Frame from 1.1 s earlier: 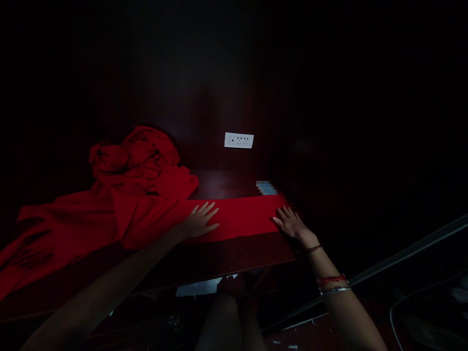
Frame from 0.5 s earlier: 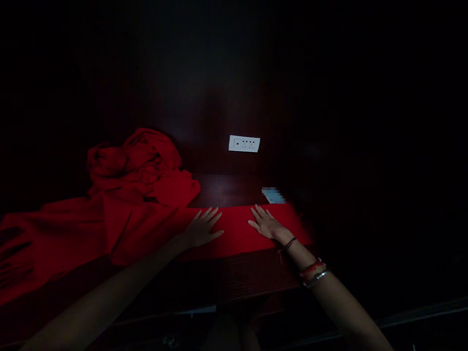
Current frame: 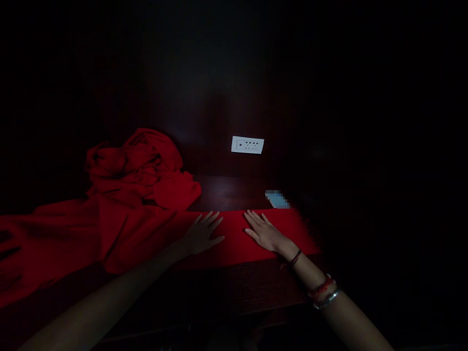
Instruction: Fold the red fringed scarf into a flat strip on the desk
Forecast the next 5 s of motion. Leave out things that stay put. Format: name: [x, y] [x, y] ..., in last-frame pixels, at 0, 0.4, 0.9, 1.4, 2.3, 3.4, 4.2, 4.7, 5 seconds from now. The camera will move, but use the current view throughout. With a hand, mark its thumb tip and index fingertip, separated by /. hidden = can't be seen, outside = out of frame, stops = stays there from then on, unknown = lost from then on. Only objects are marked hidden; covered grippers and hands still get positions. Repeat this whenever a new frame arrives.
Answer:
red fringed scarf: [181, 224] [180, 224] [177, 225] [170, 228] [171, 231] [173, 229] [172, 230] [169, 236] [170, 234]
right hand: [248, 230]/[248, 214] [255, 230]/[259, 215] [254, 230]/[259, 216] [245, 232]/[249, 215] [232, 268]/[224, 255] [224, 261]/[220, 257] [222, 263]/[217, 257] [200, 270]/[196, 260] [182, 268]/[179, 267]

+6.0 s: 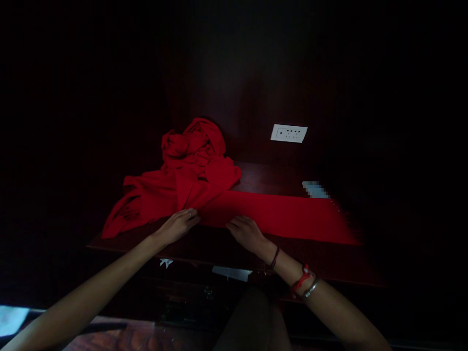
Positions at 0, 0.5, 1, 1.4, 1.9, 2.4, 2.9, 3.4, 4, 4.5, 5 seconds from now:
left hand: [195, 220]/[199, 222] [200, 227]/[203, 226] [235, 234]/[242, 218] [231, 230]/[243, 225] [241, 223]/[242, 223] [242, 227]/[243, 225] [243, 228]/[242, 225] [241, 229]/[241, 227] [235, 226]/[236, 227] [226, 223]/[227, 224] [216, 220]/[217, 220]
right hand: [231, 229]/[229, 230] [234, 234]/[230, 219] [260, 235]/[258, 219] [261, 236]/[256, 226] [260, 229]/[255, 227] [261, 228]/[258, 229] [259, 230]/[256, 229] [257, 231]/[254, 227] [250, 229]/[249, 226] [240, 228]/[240, 226] [238, 227]/[237, 227]

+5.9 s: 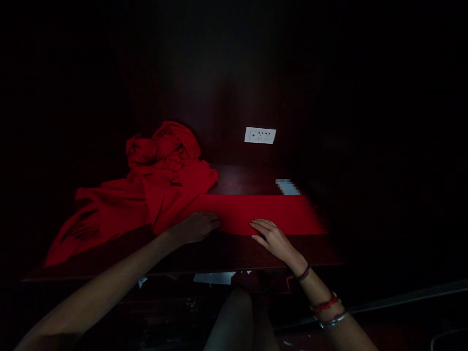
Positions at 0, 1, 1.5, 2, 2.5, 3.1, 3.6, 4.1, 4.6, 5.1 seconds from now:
left hand: [212, 227]/[219, 227] [216, 229]/[216, 228] [209, 229]/[208, 228] [197, 228]/[198, 228] [225, 228]/[226, 230] [241, 229]/[238, 229] [246, 229]/[244, 229] [252, 232]/[249, 230] [248, 227]/[244, 227] [231, 227]/[229, 227]
right hand: [254, 237]/[249, 223] [243, 228]/[240, 226] [226, 231]/[224, 228] [259, 228]/[256, 226] [249, 230]/[245, 228] [260, 229]/[255, 224] [271, 230]/[267, 225] [276, 231]/[270, 222] [285, 229]/[279, 224] [276, 228]/[271, 225]

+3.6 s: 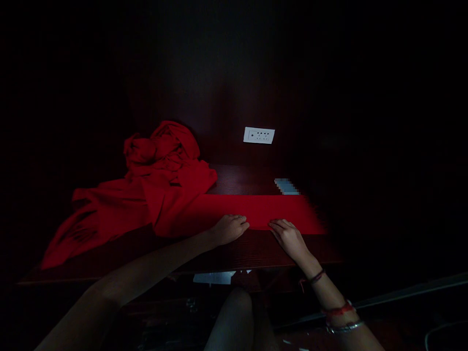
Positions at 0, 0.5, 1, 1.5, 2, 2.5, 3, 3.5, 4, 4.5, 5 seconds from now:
left hand: [246, 228]/[244, 228] [252, 231]/[249, 229] [248, 226]/[244, 226] [231, 226]/[229, 226] [224, 222]/[223, 220] [213, 219]/[216, 220] [245, 225]/[247, 223] [248, 225]/[250, 225] [252, 226]/[250, 225] [269, 227]/[269, 225] [282, 228]/[282, 226]
right hand: [271, 229]/[266, 224] [276, 229]/[270, 221] [284, 228]/[278, 223] [276, 227]/[271, 223] [236, 230]/[234, 218] [238, 223]/[234, 219] [261, 226]/[254, 221] [264, 225]/[261, 224] [266, 225]/[264, 224] [287, 228]/[282, 224] [294, 229]/[289, 222]

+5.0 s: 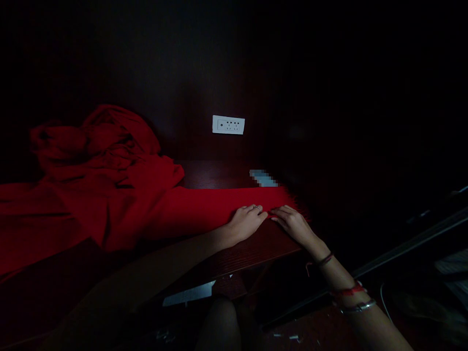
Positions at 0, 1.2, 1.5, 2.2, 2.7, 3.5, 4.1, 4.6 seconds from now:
left hand: [262, 220]/[262, 217] [261, 209]/[262, 209] [257, 207]/[259, 206] [264, 208]/[265, 202] [262, 209]/[262, 207] [261, 206]/[261, 205] [251, 209]/[253, 207] [242, 215]/[244, 214]
right hand: [274, 218]/[268, 213] [274, 210]/[273, 210] [277, 208]/[274, 208] [274, 207]/[272, 209] [275, 207]/[272, 206] [272, 210]/[270, 199] [273, 209]/[269, 198] [266, 214]/[263, 204]

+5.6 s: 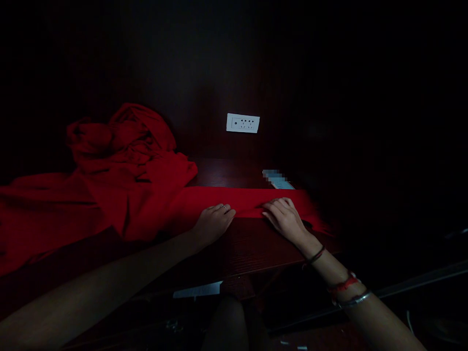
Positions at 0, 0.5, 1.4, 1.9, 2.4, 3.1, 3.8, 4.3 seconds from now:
left hand: [233, 217]/[233, 217] [232, 210]/[230, 211] [232, 209]/[230, 207] [230, 208]/[228, 207] [229, 207]/[228, 209] [228, 206]/[228, 208] [225, 202]/[222, 204] [228, 206]/[225, 206]
right hand: [265, 213]/[262, 207] [260, 212]/[257, 194] [245, 206]/[244, 206] [243, 207]/[241, 208] [240, 208]/[238, 209] [240, 209]/[238, 210] [243, 205]/[240, 203] [241, 206]/[239, 206]

